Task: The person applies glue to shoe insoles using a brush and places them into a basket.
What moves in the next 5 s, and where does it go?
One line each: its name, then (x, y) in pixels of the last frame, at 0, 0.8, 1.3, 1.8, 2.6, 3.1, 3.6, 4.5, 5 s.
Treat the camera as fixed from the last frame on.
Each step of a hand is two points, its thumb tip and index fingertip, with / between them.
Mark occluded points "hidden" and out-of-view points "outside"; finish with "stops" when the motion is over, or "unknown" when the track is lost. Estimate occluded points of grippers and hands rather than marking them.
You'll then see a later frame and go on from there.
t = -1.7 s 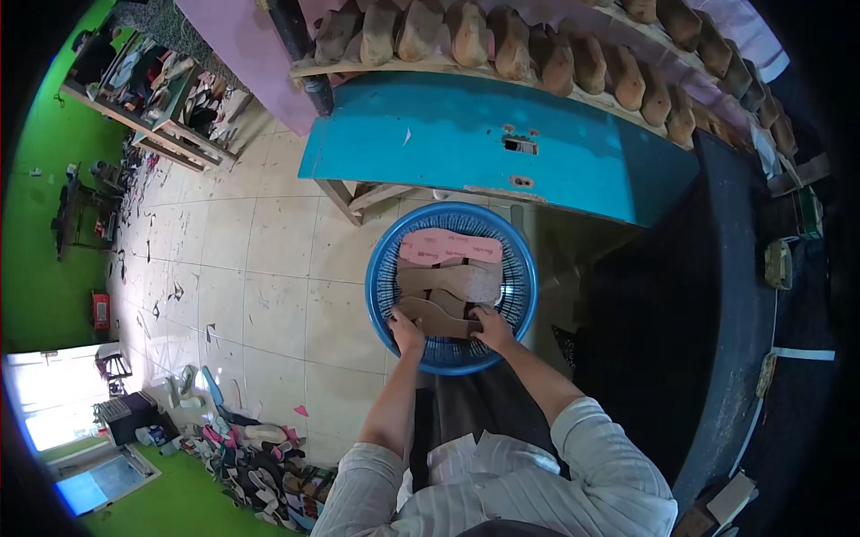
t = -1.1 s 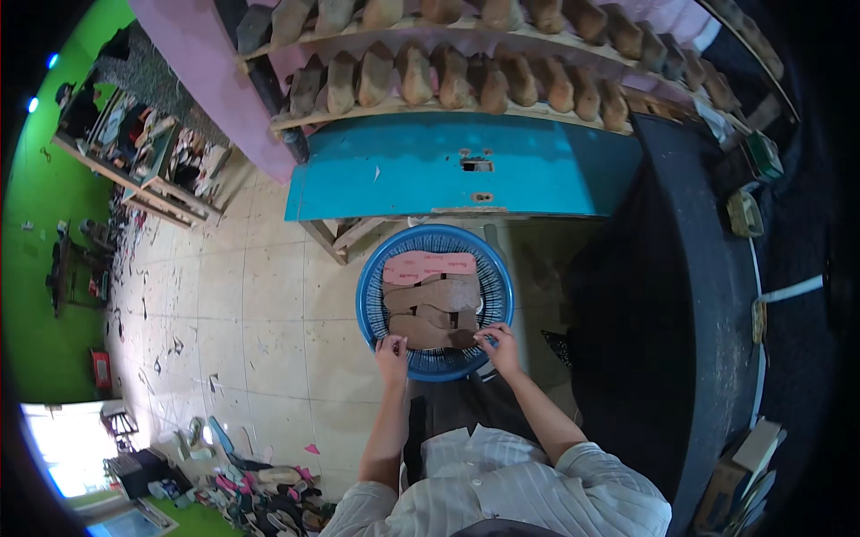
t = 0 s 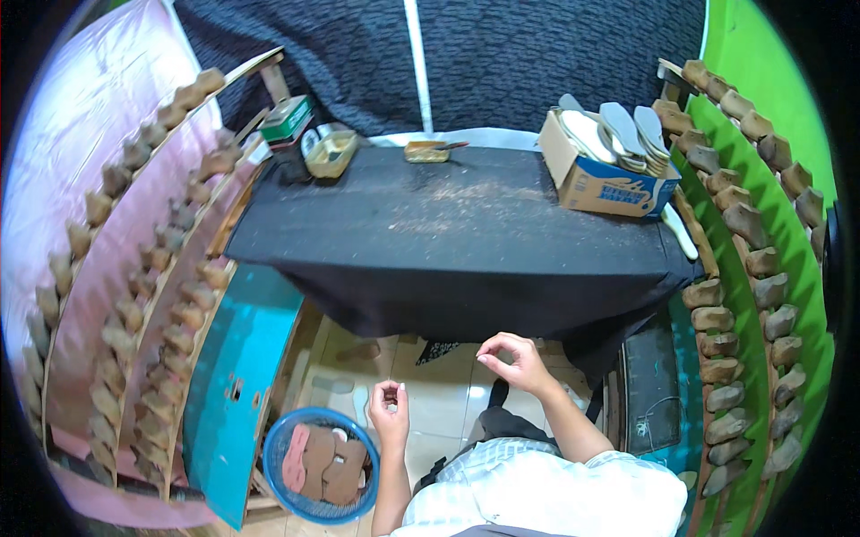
brown shoe insole with grey back: (622, 129) (623, 110) (613, 92) (451, 141) (387, 159) (378, 157) (387, 150) stops
glue brush with red handle: (445, 146) (445, 146) (445, 146) (445, 146) (445, 146) (443, 139) (406, 144) (416, 141) (420, 138)
left hand: (402, 386)/(397, 388) (498, 240)/(494, 242) (487, 214)/(483, 214) (414, 186)/(434, 181) (365, 187)/(394, 177) (359, 190)/(394, 180) (378, 184)/(414, 179) (385, 185)/(421, 182) (385, 186)/(422, 184)
right hand: (482, 359)/(482, 353) (634, 167)/(630, 148) (644, 156)/(640, 139) (505, 185)/(500, 182) (462, 172)/(472, 171) (454, 143)/(456, 142) (422, 151)/(424, 146) (435, 148)/(439, 142) (435, 148)/(440, 143)

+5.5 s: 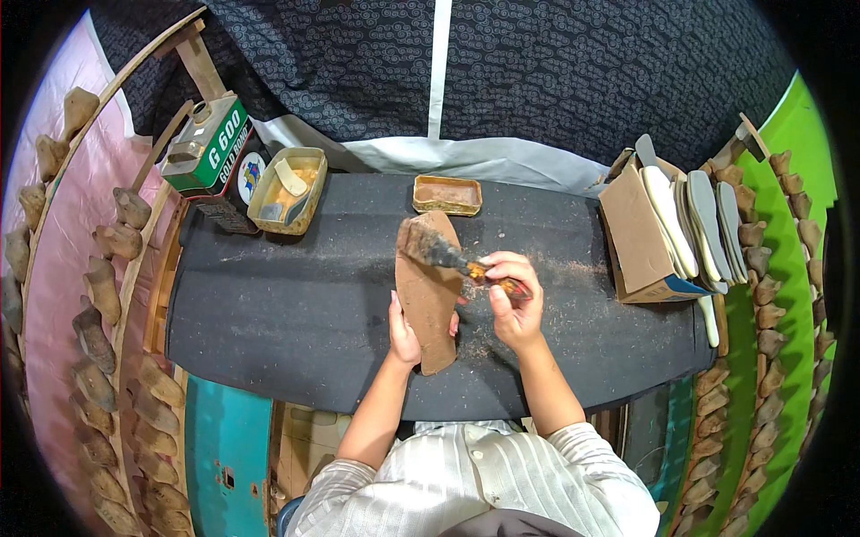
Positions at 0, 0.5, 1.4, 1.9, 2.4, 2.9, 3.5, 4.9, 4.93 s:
brown shoe insole with grey back: (429, 293) (418, 291) (409, 286) (408, 288) (421, 289) (416, 290) (409, 291) (432, 263) (432, 259)
glue brush with red handle: (461, 264) (511, 214) (482, 188) (468, 259) (474, 245) (463, 253) (455, 290) (477, 203) (477, 202)
left hand: (387, 290)/(446, 278) (376, 288)/(439, 277) (370, 288)/(428, 271) (370, 289)/(424, 271) (382, 291)/(438, 279) (378, 290)/(435, 274) (372, 288)/(427, 274) (389, 270)/(451, 243) (390, 268)/(452, 241)
right hand: (492, 285)/(491, 274) (544, 224)/(542, 215) (507, 196)/(507, 186) (492, 273)/(495, 258) (493, 271)/(504, 254) (468, 276)/(488, 256) (474, 313)/(468, 299) (487, 209)/(485, 199) (490, 209)/(487, 198)

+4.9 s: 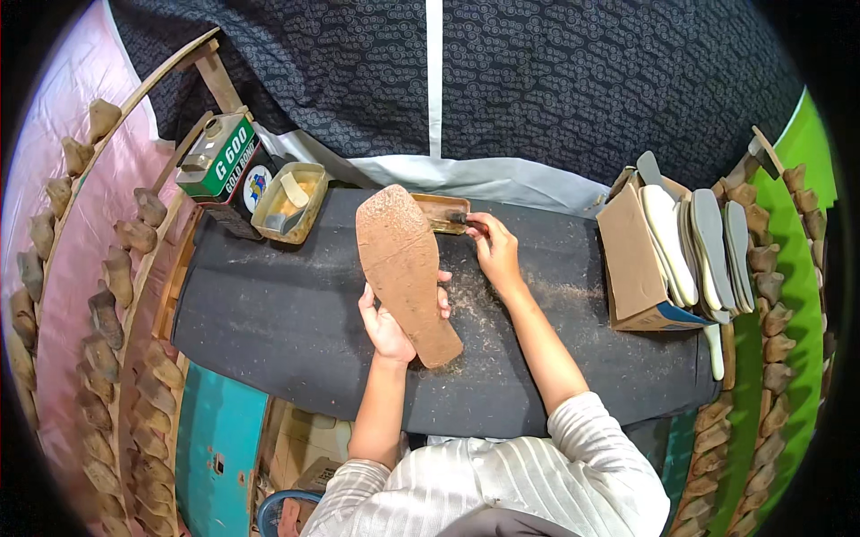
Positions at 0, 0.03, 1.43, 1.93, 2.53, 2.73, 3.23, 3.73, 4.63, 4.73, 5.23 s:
brown shoe insole with grey back: (404, 277) (405, 273) (433, 274) (428, 277) (418, 277) (414, 279) (396, 274) (402, 277) (413, 277) (413, 278) (401, 277)
glue brush with red handle: (464, 220) (463, 219) (443, 313) (459, 311) (454, 337) (481, 271) (456, 215) (449, 249) (442, 330) (435, 325) (443, 334)
left hand: (363, 281)/(425, 258) (364, 279)/(426, 256) (396, 280)/(442, 267) (394, 278)/(444, 266) (386, 278)/(439, 265) (371, 281)/(429, 263) (357, 282)/(410, 255) (359, 283)/(416, 258) (384, 277)/(431, 260) (382, 277)/(431, 260) (368, 277)/(413, 252)
right hand: (474, 226)/(473, 217) (477, 226)/(474, 216) (456, 337)/(455, 321) (469, 333)/(469, 319) (475, 359)/(464, 346) (505, 292)/(494, 278) (464, 218)/(456, 207) (470, 277)/(462, 258) (456, 360)/(451, 344) (451, 361)/(448, 343) (460, 366)/(457, 349)

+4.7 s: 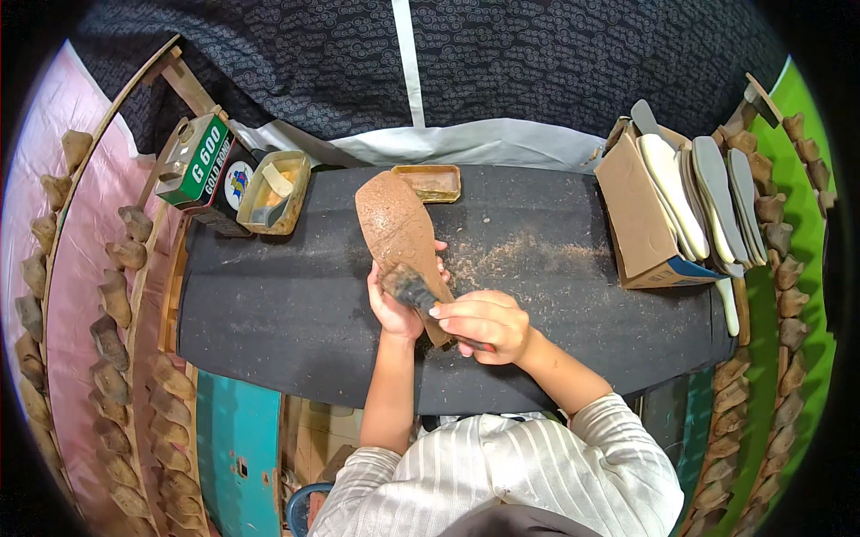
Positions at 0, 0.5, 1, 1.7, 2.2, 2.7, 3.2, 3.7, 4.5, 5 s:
brown shoe insole with grey back: (404, 255) (392, 256) (392, 231) (373, 243) (370, 256) (356, 275) (374, 273) (367, 277) (390, 264) (382, 265)
glue brush with red handle: (430, 303) (440, 312) (456, 304) (466, 337) (476, 341) (489, 325) (457, 183) (461, 187) (441, 296) (442, 303)
left hand: (373, 259)/(422, 235) (358, 260)/(403, 228) (354, 244)/(397, 202) (330, 252)/(362, 204) (321, 262)/(353, 216) (311, 274)/(334, 232) (333, 278)/(370, 240) (331, 284)/(367, 245) (351, 275)/(391, 239) (342, 278)/(384, 240)
right hand: (452, 340)/(446, 322) (462, 344)/(456, 327) (478, 343)/(475, 324) (480, 365)/(481, 352) (495, 364)/(492, 350) (506, 343)/(504, 333) (478, 187)/(466, 178) (484, 201)/(474, 187) (468, 332)/(461, 316) (475, 333)/(463, 323)

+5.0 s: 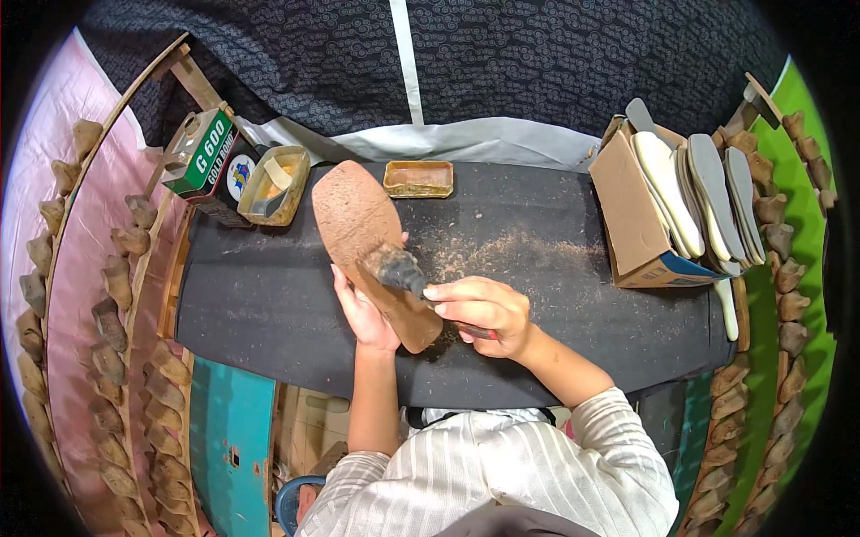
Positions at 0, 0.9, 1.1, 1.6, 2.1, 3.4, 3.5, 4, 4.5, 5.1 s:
brown shoe insole with grey back: (371, 254) (368, 252) (373, 251) (351, 258) (342, 271) (341, 269) (339, 270) (335, 269) (381, 256) (392, 252)
glue brush with red handle: (422, 287) (440, 295) (431, 284) (446, 305) (454, 324) (443, 342) (456, 307) (454, 323) (428, 307) (437, 240)
left hand: (332, 265)/(374, 230) (332, 265)/(378, 232) (330, 263)/(374, 229) (312, 263)/(344, 224) (302, 273)/(329, 233) (305, 274)/(326, 234) (304, 276)/(326, 235) (300, 277)/(325, 235) (339, 263)/(383, 231) (346, 263)/(404, 241)
right hand: (456, 320)/(440, 307) (469, 323)/(457, 308) (463, 318)/(450, 306) (479, 335)/(465, 322) (486, 339)/(473, 327) (482, 356)/(469, 345) (489, 333)/(476, 318) (489, 338)/(475, 328) (466, 344)/(448, 331) (472, 285)/(456, 261)

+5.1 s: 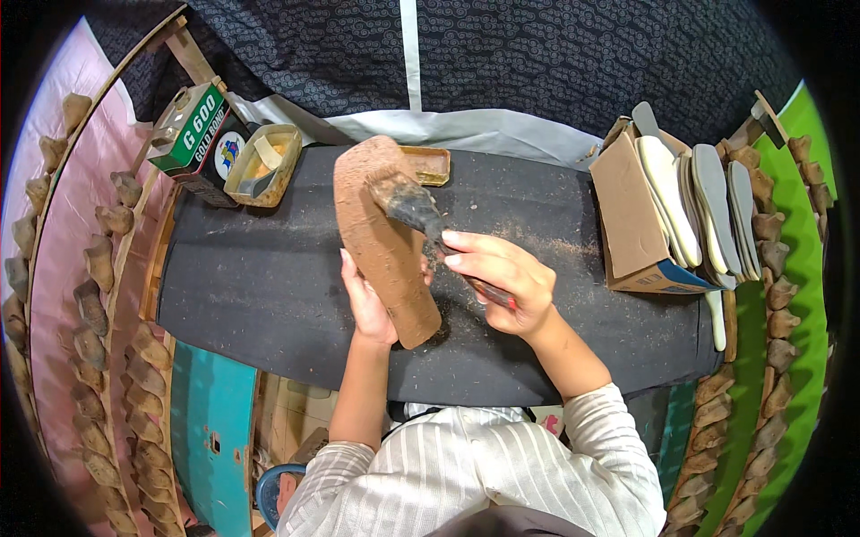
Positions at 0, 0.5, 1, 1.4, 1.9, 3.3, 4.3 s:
brown shoe insole with grey back: (383, 242) (347, 242) (380, 245) (336, 246) (339, 259) (360, 327) (363, 516)
glue brush with red handle: (437, 234) (437, 347) (448, 269) (457, 339) (447, 162) (432, 177) (432, 177)
left hand: (335, 250)/(397, 231) (308, 249)/(355, 213) (334, 253)/(393, 228) (294, 260)/(344, 218) (300, 270)/(345, 232) (323, 348)/(364, 320) outside/(346, 522)
right hand: (468, 282)/(454, 257) (468, 370)/(450, 360) (474, 308)/(462, 293) (490, 353)/(472, 341) (468, 159)/(460, 153) (411, 365)/(407, 335) (404, 522)/(394, 511)

